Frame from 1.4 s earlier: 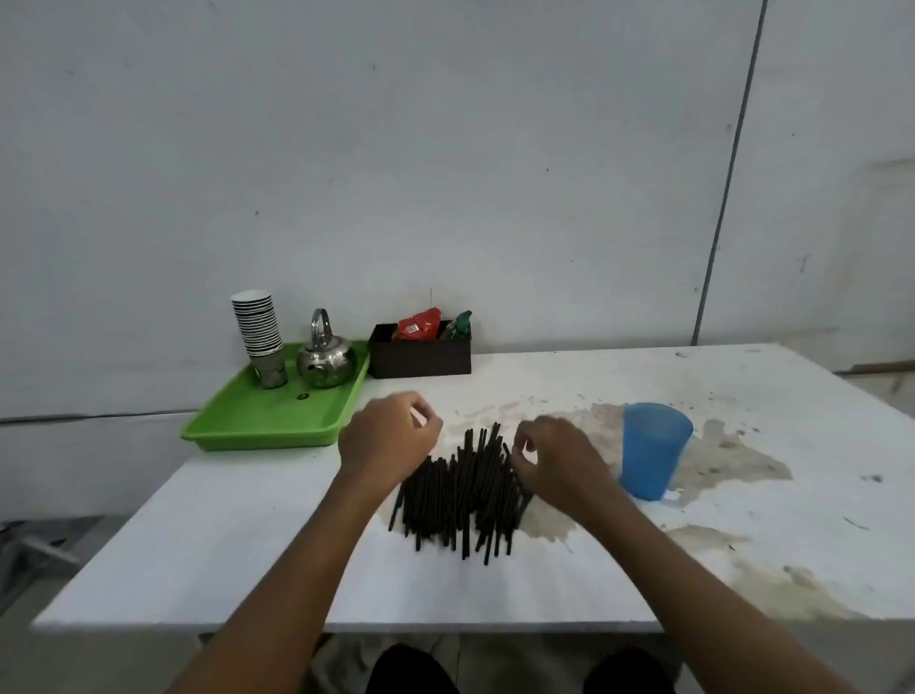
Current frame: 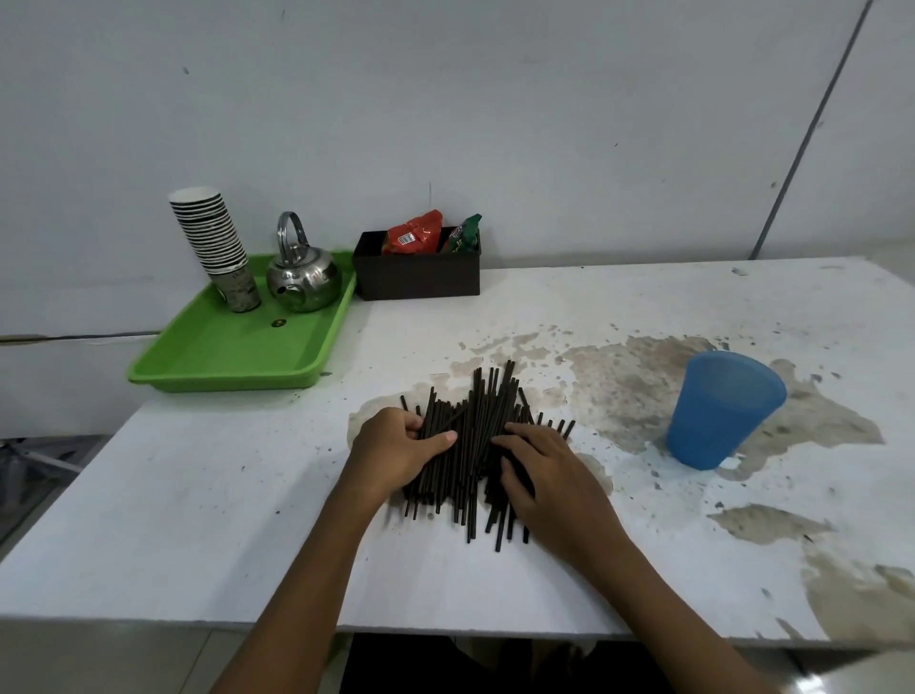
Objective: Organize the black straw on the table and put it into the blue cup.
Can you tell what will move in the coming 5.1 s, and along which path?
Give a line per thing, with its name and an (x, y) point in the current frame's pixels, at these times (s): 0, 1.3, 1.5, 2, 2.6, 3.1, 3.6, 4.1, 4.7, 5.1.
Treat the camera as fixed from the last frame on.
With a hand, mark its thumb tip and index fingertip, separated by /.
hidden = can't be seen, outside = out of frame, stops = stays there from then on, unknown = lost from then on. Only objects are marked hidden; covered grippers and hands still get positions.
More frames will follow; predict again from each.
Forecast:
bundle of black straws: (426, 455) (379, 394) (375, 396) (374, 410) (370, 415) (338, 401) (343, 405) (433, 379) (654, 317) (713, 336)
left hand: (454, 430)/(421, 419) (384, 392)/(399, 384) (379, 389)/(394, 389) (395, 398)/(396, 393) (393, 390)/(390, 377) (361, 376)/(365, 375) (363, 385)/(378, 382) (457, 349)/(483, 343) (647, 263)/(697, 274) (734, 284)/(779, 306)
right hand: (506, 462)/(497, 437) (487, 424)/(464, 404) (436, 395)/(414, 362) (390, 384)/(349, 338) (351, 375)/(349, 362) (328, 357)/(309, 338) (332, 382)/(323, 345) (566, 452)/(577, 443) (673, 431)/(729, 412) (675, 425)/(723, 416)

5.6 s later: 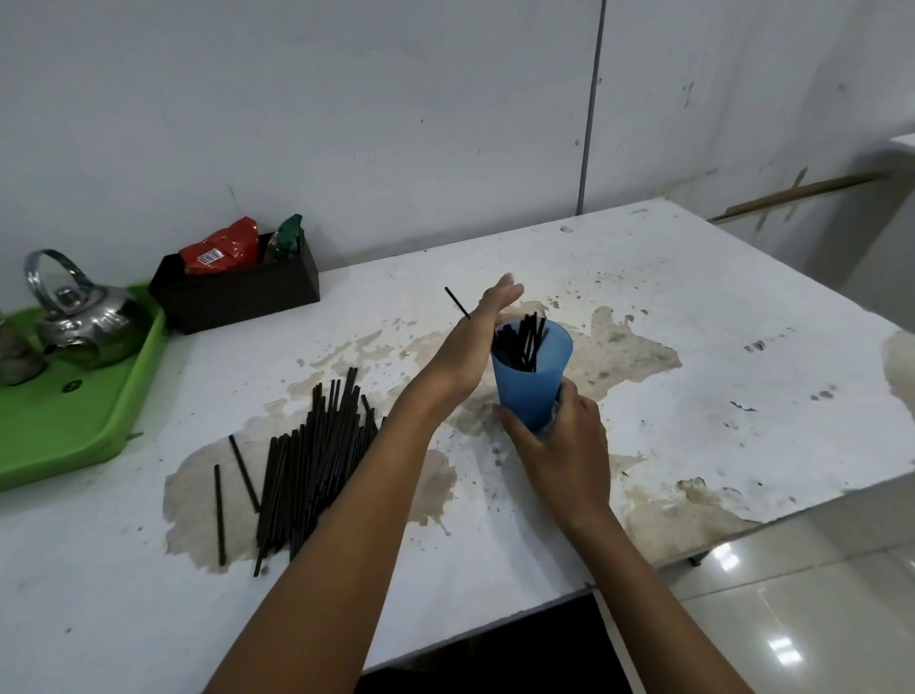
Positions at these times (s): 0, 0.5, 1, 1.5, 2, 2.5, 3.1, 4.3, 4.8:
bundle of black straws: hidden hidden (327, 465) (324, 459) (319, 451) (309, 426) (401, 375) (394, 400) (418, 386)
single black straw: hidden hidden hidden hidden (359, 429) (339, 392) (444, 330) (512, 266) hidden
left hand: (512, 281)/(531, 282) (462, 312)/(460, 297) (377, 445)/(325, 419) (372, 438)/(333, 442) (356, 436)/(335, 454) (325, 402)/(326, 427) (412, 374)/(426, 377) (403, 399)/(421, 402) (424, 383)/(442, 386)
right hand: (499, 408)/(539, 390) (521, 431)/(556, 426) (480, 474)/(482, 468) (482, 476)/(482, 468) (482, 475)/(480, 469) (481, 475)/(479, 468) (482, 464)/(473, 447) (504, 268)/(499, 273) (527, 340)/(534, 308)

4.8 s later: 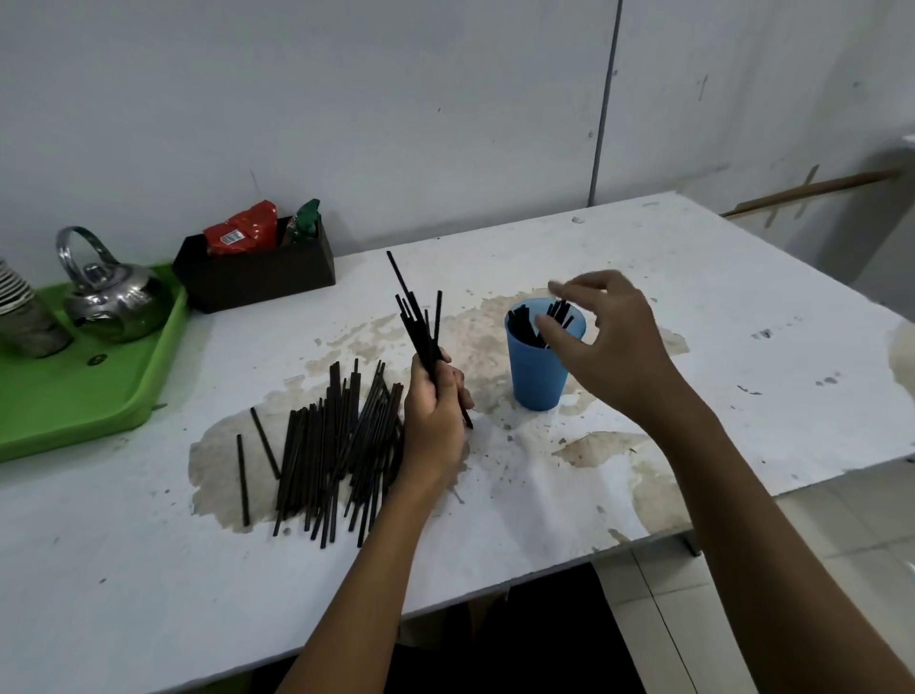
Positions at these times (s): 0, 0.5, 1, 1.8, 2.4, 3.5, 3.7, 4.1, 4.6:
bundle of black straws: (436, 361) (444, 368) (454, 371) (436, 382) (443, 379) (437, 332) (446, 284) (505, 291) (529, 319)
left hand: (441, 358)/(458, 361) (458, 366)/(470, 377) (466, 368)/(476, 386) (447, 365)/(464, 382) (465, 361)/(470, 343) (437, 286)/(468, 270) (443, 237)/(473, 209) (508, 250)/(538, 236) (574, 281)/(540, 254)
right hand: (543, 317)/(549, 288) (443, 298)/(434, 255) (439, 261)/(419, 247) (446, 284)/(428, 277) (445, 343)/(431, 304) (527, 394)/(589, 339) (523, 390)/(571, 345) (524, 390)/(562, 351) (523, 398)/(561, 355)

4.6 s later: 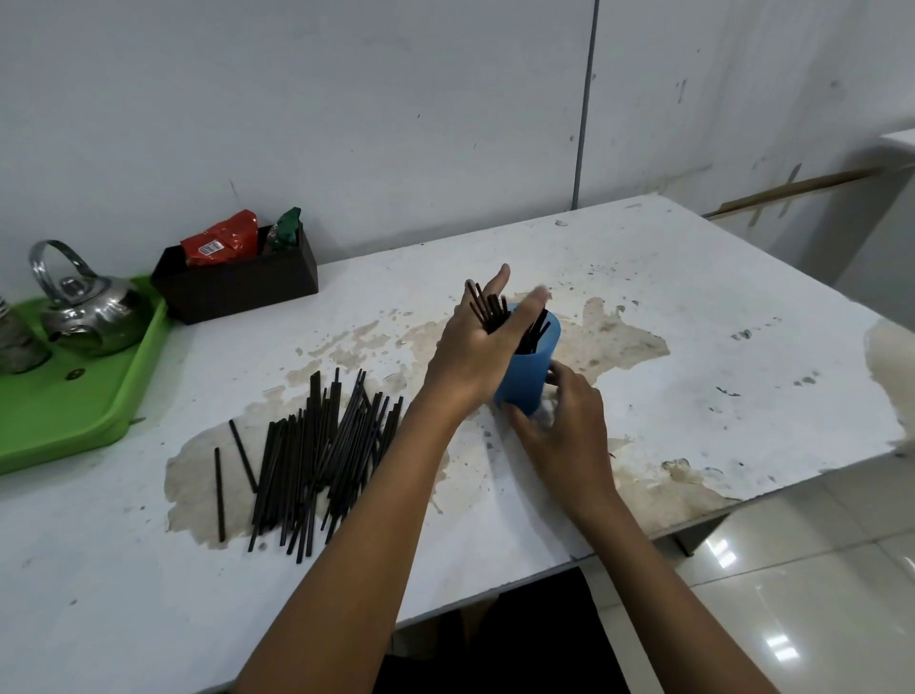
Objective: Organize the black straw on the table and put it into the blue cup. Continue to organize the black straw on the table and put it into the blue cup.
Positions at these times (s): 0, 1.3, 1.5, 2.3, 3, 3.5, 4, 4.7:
bundle of black straws: hidden (274, 469) (274, 469) (269, 468) (264, 447) (385, 373) (413, 410) (405, 416)
left hand: (544, 287)/(514, 260) (301, 445)/(270, 430) (311, 436)/(277, 421) (305, 436)/(269, 463) (291, 408)/(309, 425) (392, 345)/(407, 349) (420, 382)/(432, 384) (414, 375)/(431, 399)
right hand: (501, 405)/(538, 361) (432, 446)/(419, 435) (429, 451)/(419, 432) (432, 454)/(421, 434) (448, 453)/(423, 432) (489, 435)/(451, 403) (484, 399)/(453, 349) (471, 386)/(421, 321)

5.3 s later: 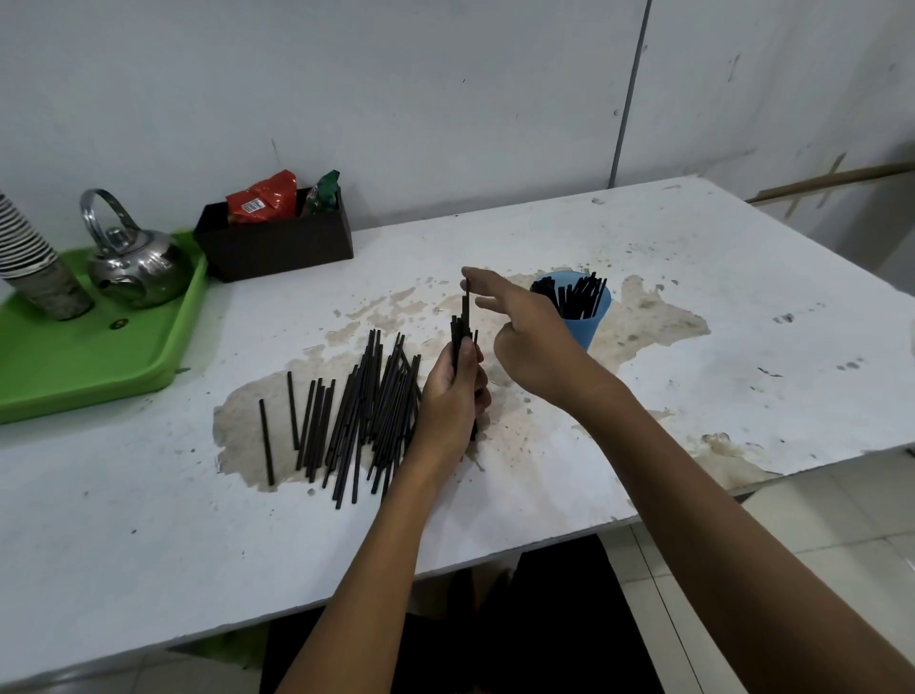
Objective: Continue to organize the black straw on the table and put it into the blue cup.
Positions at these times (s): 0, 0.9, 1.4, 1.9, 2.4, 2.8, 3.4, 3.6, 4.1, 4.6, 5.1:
bundle of black straws: (463, 372) (469, 386) (463, 360) (497, 232) (565, 229) (581, 254) (564, 287) (560, 294) (560, 294) hidden hidden
left hand: (471, 339)/(482, 371) (476, 343)/(489, 368) (456, 309)/(474, 335) (475, 176)/(509, 200) (564, 180)/(598, 206) (595, 215)/(611, 232) (598, 249)/(583, 251) (559, 245)/(562, 252) (481, 281)/(488, 254) (374, 378)/(339, 365) (408, 386)/(362, 392)
right hand: (520, 338)/(468, 273) (512, 357)/(456, 326) (584, 340)/(590, 317) (556, 357)/(615, 320) (556, 354)/(593, 324) (554, 354)/(591, 322) (555, 356)/(589, 330) (559, 363)/(596, 354) (477, 409)/(478, 395) (448, 414)/(426, 395) (477, 417)/(448, 381)

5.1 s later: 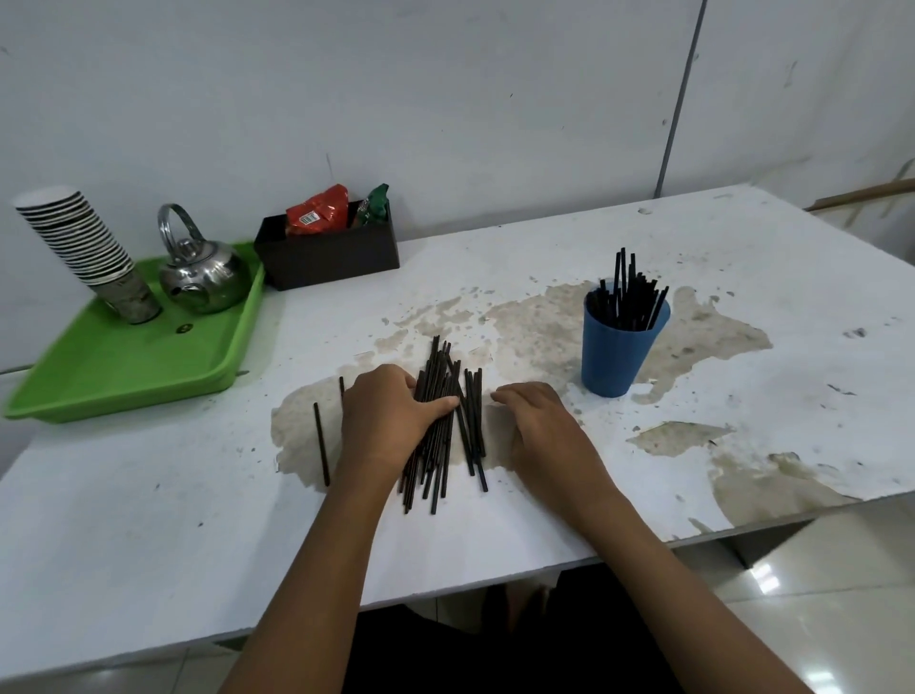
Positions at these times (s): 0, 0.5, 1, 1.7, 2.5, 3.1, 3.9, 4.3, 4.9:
bundle of black straws: (423, 415) (417, 409) (399, 408) (346, 401) (491, 331) (554, 358) (546, 365) (544, 366) (549, 381)
left hand: (459, 393)/(413, 399) (446, 389)/(407, 413) (423, 382)/(402, 411) (378, 384)/(370, 418) (494, 310)/(514, 331) (555, 352)/(570, 371) (545, 359)/(562, 379) (543, 357)/(562, 377) (548, 369)/(564, 380)
right hand: (527, 427)/(498, 390) (524, 422)/(495, 393) (519, 419)/(495, 396) (521, 420)/(496, 399) (567, 303)/(536, 296) (599, 222)/(552, 228) (537, 268)/(512, 291) (532, 267)/(504, 279) (530, 327)/(492, 326)

